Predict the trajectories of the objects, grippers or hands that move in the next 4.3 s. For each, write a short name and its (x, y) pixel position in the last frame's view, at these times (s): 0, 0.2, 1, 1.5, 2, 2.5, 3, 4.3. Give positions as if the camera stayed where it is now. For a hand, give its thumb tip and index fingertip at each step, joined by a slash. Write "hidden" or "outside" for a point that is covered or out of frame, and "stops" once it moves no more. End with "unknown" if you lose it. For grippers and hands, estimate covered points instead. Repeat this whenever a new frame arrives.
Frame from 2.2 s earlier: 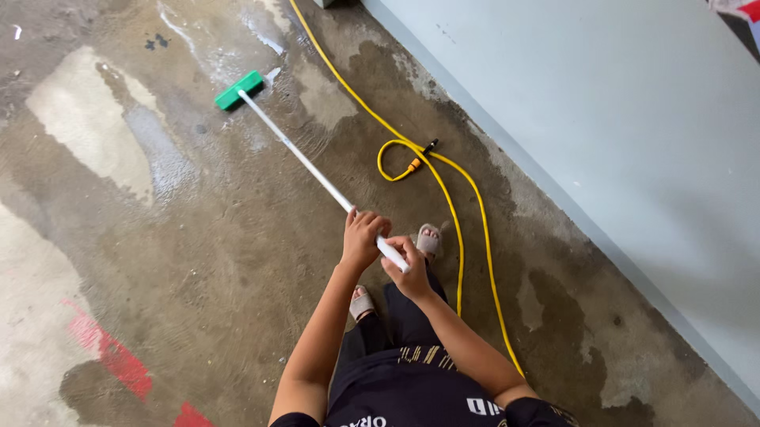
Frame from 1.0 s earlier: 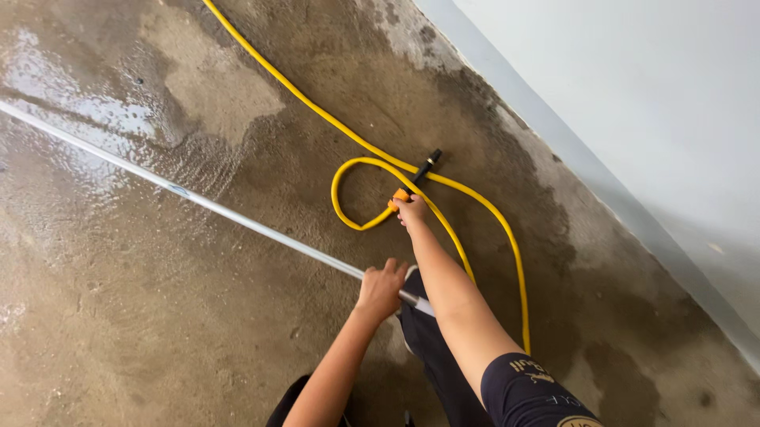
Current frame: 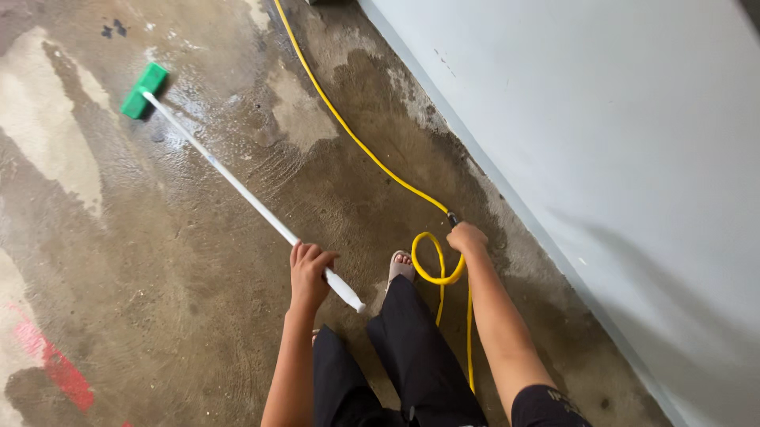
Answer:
green floor brush with white handle: (232, 180) (237, 212) (228, 257) (264, 283) (293, 312) (281, 335) (265, 290) (269, 300)
yellow hose with black spray nozzle: (456, 224) (424, 212) (273, 392) (307, 416) outside outside outside outside
left hand: (329, 262)/(336, 256) (333, 267)/(335, 262) (303, 302)/(291, 294) (292, 335)/(292, 316) (345, 358)/(336, 312) (321, 346)/(297, 344) (317, 305)/(297, 306) (317, 313)/(303, 309)
right hand: (452, 235)/(458, 232) (425, 226)/(437, 204) (321, 300)/(336, 268) (342, 312)/(351, 283) (368, 342)/(346, 306) (380, 368)/(369, 335) (360, 360)/(363, 355) (369, 343)/(371, 325)

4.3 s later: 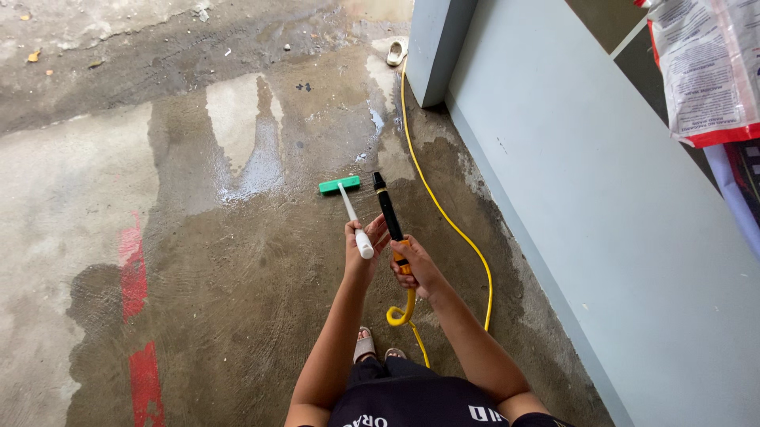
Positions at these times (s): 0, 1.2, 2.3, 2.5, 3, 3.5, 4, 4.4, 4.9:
green floor brush with white handle: (349, 206) (346, 206) (362, 215) (368, 217) (395, 244) (378, 235) (326, 174) (310, 174) (314, 187)
yellow hose with black spray nozzle: (389, 216) (378, 239) (416, 211) (392, 221) (433, 243) (402, 244) (353, 166) (359, 158) (335, 181)
left hand: (370, 224)/(361, 225) (368, 226)/(357, 228) (397, 251)/(391, 253) (405, 256)/(401, 258) (441, 289)/(439, 286) (421, 276)/(418, 278) (369, 207)/(366, 215) (339, 195)/(324, 206) (355, 222)/(356, 220)
right hand: (395, 243)/(397, 245) (382, 264)/(401, 257) (406, 247)/(424, 217) (396, 264)/(391, 245) (418, 321)/(424, 278) (403, 300)/(403, 279) (345, 211)/(349, 198) (347, 199)/(347, 194) (325, 237)/(334, 212)

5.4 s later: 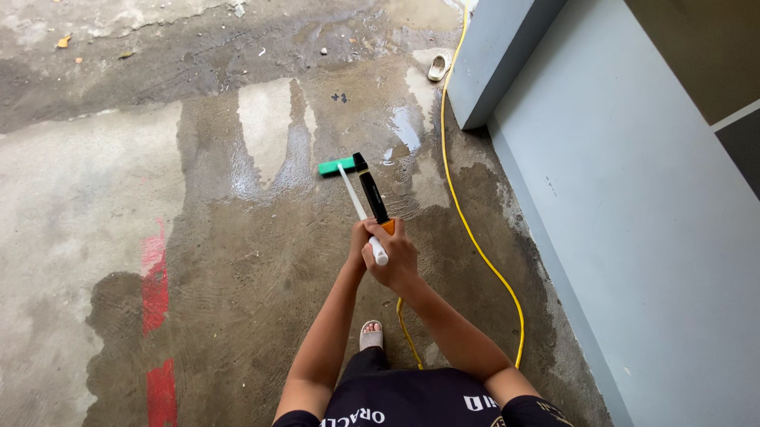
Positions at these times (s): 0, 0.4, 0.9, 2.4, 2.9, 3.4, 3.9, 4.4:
green floor brush with white handle: (354, 198) (340, 204) (332, 209) (270, 204) (256, 216) (249, 211) (243, 208) (241, 231)
yellow hose with black spray nozzle: (374, 198) (349, 197) (334, 201) (281, 206) (259, 217) (266, 214) (252, 212) (248, 233)
left hand: (377, 223)/(382, 229) (362, 230)/(367, 239) (341, 221)/(348, 226) (298, 221)/(303, 226) (299, 255)/(298, 260) (301, 250)/(299, 256) (278, 238)/(282, 241) (292, 272)/(283, 275)
right hand: (369, 248)/(372, 225) (350, 253)/(354, 230) (328, 252)/(334, 225) (279, 252)/(279, 230) (265, 273)/(265, 254) (265, 267)/(273, 255) (254, 260)/(258, 248) (246, 291)/(259, 275)

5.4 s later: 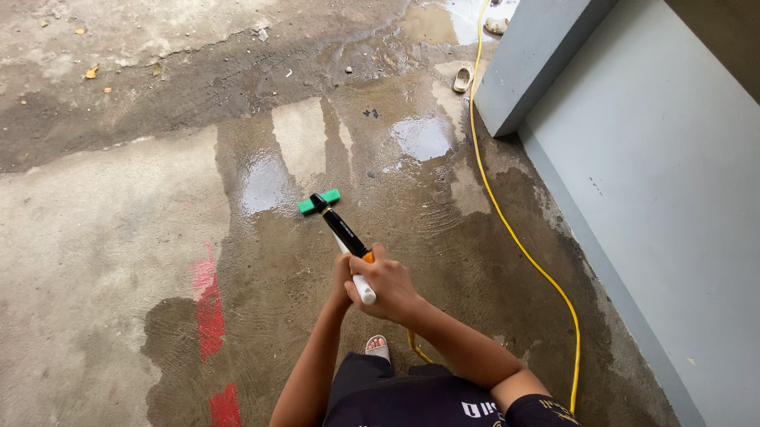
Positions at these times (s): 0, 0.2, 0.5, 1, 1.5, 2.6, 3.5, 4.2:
green floor brush with white handle: (340, 241) (332, 218) (343, 230) (349, 191) (361, 220) (384, 290) (329, 340) (247, 225)
yellow hose with black spray nozzle: (344, 234) (340, 217) (345, 231) (348, 205) (362, 237) (384, 315) (312, 409) (224, 240)
left hand: (370, 262)/(368, 270) (351, 237)/(352, 243) (367, 256)/(369, 263) (364, 227)/(362, 235) (392, 271)/(388, 274) (404, 328)/(402, 334) (351, 365)/(356, 365) (260, 253)/(270, 262)
right hand: (351, 288)/(355, 271) (346, 266)/(348, 251) (351, 288)/(357, 269) (349, 255)/(353, 237) (362, 294)/(372, 278) (379, 392)/(396, 361) outside (253, 285)/(248, 275)

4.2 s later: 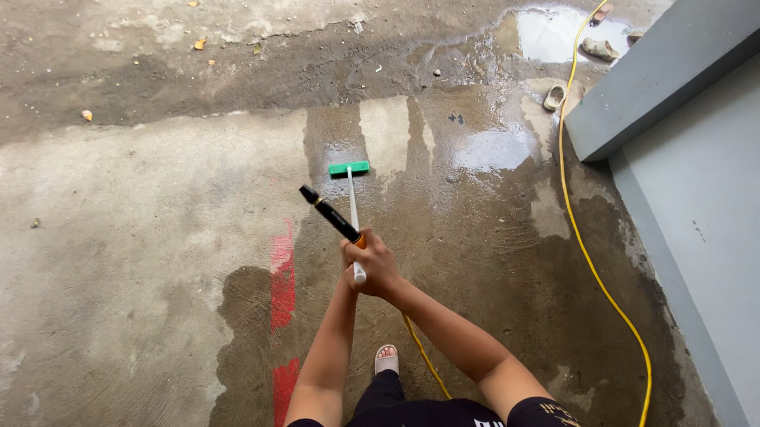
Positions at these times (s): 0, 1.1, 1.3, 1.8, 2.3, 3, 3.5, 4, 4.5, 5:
green floor brush with white handle: (354, 210) (413, 378) (414, 370) (363, 258) (380, 280) (453, 415) (473, 331) (468, 381) outside outside
yellow hose with black spray nozzle: (336, 221) (438, 403) (444, 404) (381, 279) (416, 293) outside (485, 376) outside outside outside
left hand: (357, 238)/(364, 248) (452, 396)/(445, 400) (439, 382)/(435, 388) (380, 280)/(372, 286) (408, 332)/(400, 322) outside (463, 383)/(459, 377) outside outside outside
right hand: (355, 268)/(352, 257) outside outside (369, 323)/(375, 295) (384, 340)/(399, 328) outside (445, 397)/(458, 400) outside outside outside

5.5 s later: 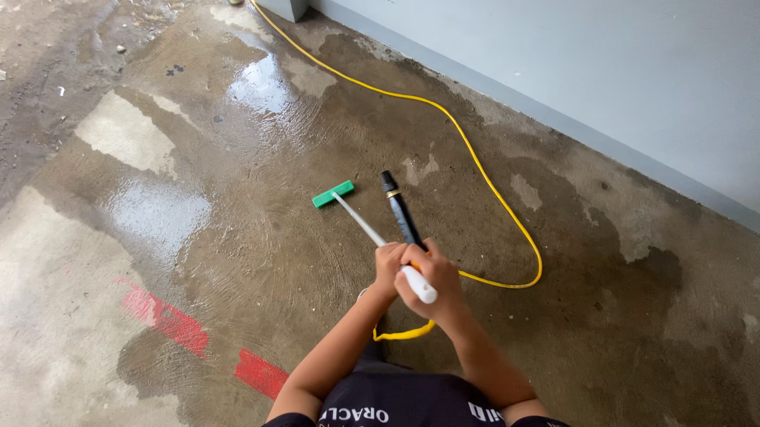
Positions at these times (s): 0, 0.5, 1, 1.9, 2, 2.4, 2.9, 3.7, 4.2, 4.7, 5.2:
green floor brush with white handle: (365, 225) (385, 225) (420, 241) (464, 338) (476, 349) (508, 357) (593, 377) (539, 372) (570, 414) (492, 388) (474, 391)
yellow hose with black spray nozzle: (405, 221) (438, 213) (462, 245) (541, 343) (552, 316) (562, 357) (681, 398) (593, 368) (587, 423) (527, 387) (499, 399)
left hand: (420, 262)/(409, 261) (449, 254)/(437, 249) (425, 257)/(439, 263) (487, 360)/(494, 366) (501, 371)/(508, 375) (545, 378)/(551, 380) (585, 364)/(591, 360) (572, 365)/(572, 363) (589, 407)/(579, 385) (520, 384)/(518, 367) (479, 375)/(479, 365)
right hand: (400, 274)/(406, 265) (435, 261)/(439, 252) (474, 295)/(474, 278) (587, 388)/(541, 344) (563, 357)/(538, 309) (572, 368)/(558, 358) outside (635, 411)/(623, 392) outside (584, 419)/(568, 399) (556, 416)/(540, 402)

